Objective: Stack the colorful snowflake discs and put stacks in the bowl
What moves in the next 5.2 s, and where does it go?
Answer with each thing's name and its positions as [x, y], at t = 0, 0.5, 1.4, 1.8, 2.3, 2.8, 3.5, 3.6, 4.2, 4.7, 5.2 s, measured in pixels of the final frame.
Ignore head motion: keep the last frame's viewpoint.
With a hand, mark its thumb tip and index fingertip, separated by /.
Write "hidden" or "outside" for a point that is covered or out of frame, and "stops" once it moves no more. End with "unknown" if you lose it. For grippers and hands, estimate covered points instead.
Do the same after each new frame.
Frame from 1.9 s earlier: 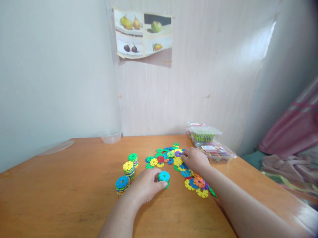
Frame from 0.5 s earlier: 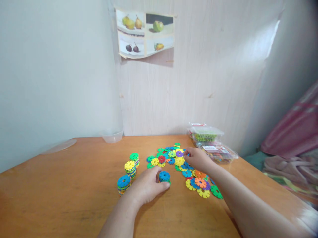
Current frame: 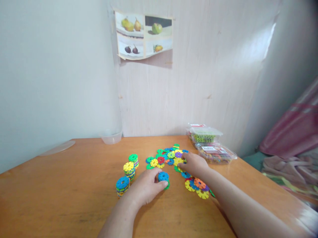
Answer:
yellow snowflake disc: [178, 162] [170, 168] [164, 176] [164, 176] hidden hidden hidden hidden hidden hidden hidden
yellow snowflake disc: hidden hidden [179, 162] [177, 161] [165, 175] [165, 175] [165, 175] [165, 175] hidden hidden hidden
yellow snowflake disc: hidden hidden hidden hidden hidden [177, 162] [178, 161] [178, 160] [165, 175] stops
left hand: [166, 184]/[163, 185] [166, 184]/[163, 184] [166, 184]/[162, 185] [166, 184]/[161, 185] [166, 184]/[162, 184] [165, 184]/[161, 185] [166, 185]/[163, 185] [166, 185]/[162, 185] [166, 185]/[165, 181] [157, 181]/[160, 182] [154, 178]/[159, 179]
right hand: [180, 164]/[183, 160] [173, 165]/[178, 167] [178, 166]/[181, 159] [181, 156]/[183, 161] [171, 164]/[176, 169] [175, 165]/[177, 159] [177, 161]/[182, 164] [180, 156]/[183, 161] [168, 167]/[172, 173] [165, 166]/[169, 177] [165, 173]/[166, 183]

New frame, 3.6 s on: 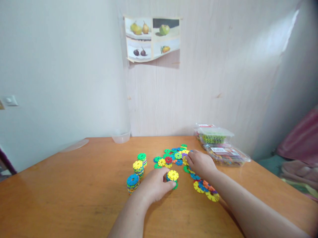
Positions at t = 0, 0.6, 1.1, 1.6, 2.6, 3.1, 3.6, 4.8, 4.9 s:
yellow snowflake disc: [186, 160] [173, 175] stops
left hand: [174, 184]/[170, 184] [174, 184]/[173, 181] [165, 180]/[168, 181] [162, 177]/[166, 179] [164, 177]/[168, 180] [162, 177]/[167, 181] [163, 163]/[165, 164] [121, 152]/[122, 149] [121, 152]/[122, 149]
right hand: [187, 156]/[191, 161] [176, 167]/[180, 173] [173, 165]/[177, 177] [173, 173]/[174, 182] [176, 173]/[175, 179] [175, 170]/[174, 173] [184, 187]/[179, 180] [160, 167]/[156, 164] [165, 168]/[160, 165]

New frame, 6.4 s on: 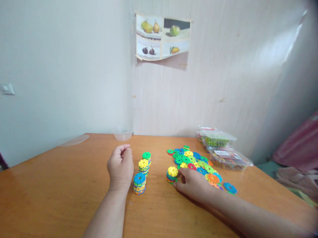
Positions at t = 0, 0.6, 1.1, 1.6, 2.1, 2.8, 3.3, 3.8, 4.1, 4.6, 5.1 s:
stack of snowflake discs: [172, 175] [166, 166] [157, 157] [153, 154] stops
yellow snowflake disc: [172, 171] [166, 162] [158, 154] [153, 151] stops
red snowflake disc: [192, 167] [192, 167] [192, 167] [192, 167] [192, 167] [192, 167] [185, 180] [179, 188] [179, 188] hidden hidden
green snowflake disc: hidden hidden hidden hidden hidden hidden hidden [189, 167] [190, 168] [180, 187] [180, 187]
left hand: [130, 149]/[130, 147] [130, 150]/[130, 147] [129, 151]/[129, 147] [129, 151]/[130, 148] [134, 150]/[134, 147] [182, 187]/[189, 189] [171, 182]/[177, 181] [178, 190]/[179, 183] [176, 190]/[177, 187] stops
right hand: [178, 184]/[182, 183] [168, 173]/[173, 173] [158, 162]/[161, 163] [152, 160]/[156, 160] [185, 152]/[182, 153] [190, 170]/[195, 167] [186, 182]/[189, 179] [190, 170]/[192, 165] [193, 167]/[194, 169] [188, 180]/[185, 182] [214, 192]/[215, 182]

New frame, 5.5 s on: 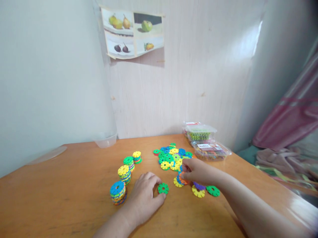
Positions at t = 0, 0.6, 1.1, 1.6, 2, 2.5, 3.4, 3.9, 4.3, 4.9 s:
orange snowflake disc: [184, 178] [163, 189] [163, 188] [163, 188] hidden hidden hidden hidden hidden hidden
blue snowflake disc: [180, 178] [180, 178] [180, 177] [168, 184] [164, 188] [163, 189] hidden hidden hidden hidden
yellow snowflake disc: [178, 182] [178, 182] [178, 182] [178, 182] [178, 182] [178, 182] [163, 186] stops
right hand: [184, 178]/[186, 174] [170, 181]/[169, 183] [181, 182]/[183, 176] [170, 178]/[171, 180] [170, 183]/[169, 183] [181, 174]/[179, 173] [166, 183]/[167, 183] [184, 175]/[182, 173] [185, 175]/[185, 169] [190, 166]/[193, 163]

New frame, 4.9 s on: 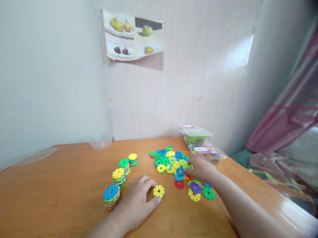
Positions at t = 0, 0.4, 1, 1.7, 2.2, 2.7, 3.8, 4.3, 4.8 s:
lime green snowflake disc: [189, 167] [184, 167] [159, 191] [159, 191] [159, 191] hidden hidden hidden hidden
blue snowflake disc: [180, 172] [180, 172] [180, 172] [180, 172] [166, 182] [159, 191] [159, 191] [159, 191] hidden
orange snowflake disc: [189, 177] [189, 177] [189, 177] [189, 177] [189, 177] [189, 177] [189, 177] [185, 175] [159, 189]
right hand: [187, 170]/[190, 167] [184, 165]/[187, 167] [164, 184]/[165, 189] [180, 175]/[183, 172] [165, 178]/[167, 180] [163, 181]/[162, 183] [189, 173]/[192, 172] [182, 171]/[187, 172] [162, 184]/[164, 187]

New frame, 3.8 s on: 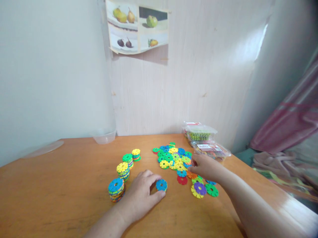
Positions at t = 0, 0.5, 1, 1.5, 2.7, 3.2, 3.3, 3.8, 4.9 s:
orange snowflake disc: [192, 175] [188, 172] [162, 184] [162, 185] [162, 185] [162, 185] [162, 185] hidden hidden
yellow snowflake disc: hidden hidden hidden hidden [181, 170] [179, 166] [171, 171] [162, 185] [162, 185]
light blue snowflake disc: [182, 173] [182, 173] [182, 173] [182, 173] [182, 173] [182, 173] hidden hidden [167, 177]
right hand: [191, 169]/[195, 169] [185, 167]/[190, 169] [165, 179]/[167, 182] [183, 176]/[185, 171] [184, 175]/[182, 172] [181, 164]/[183, 169] [175, 167]/[177, 171] [173, 172]/[174, 175] [171, 172]/[173, 178]

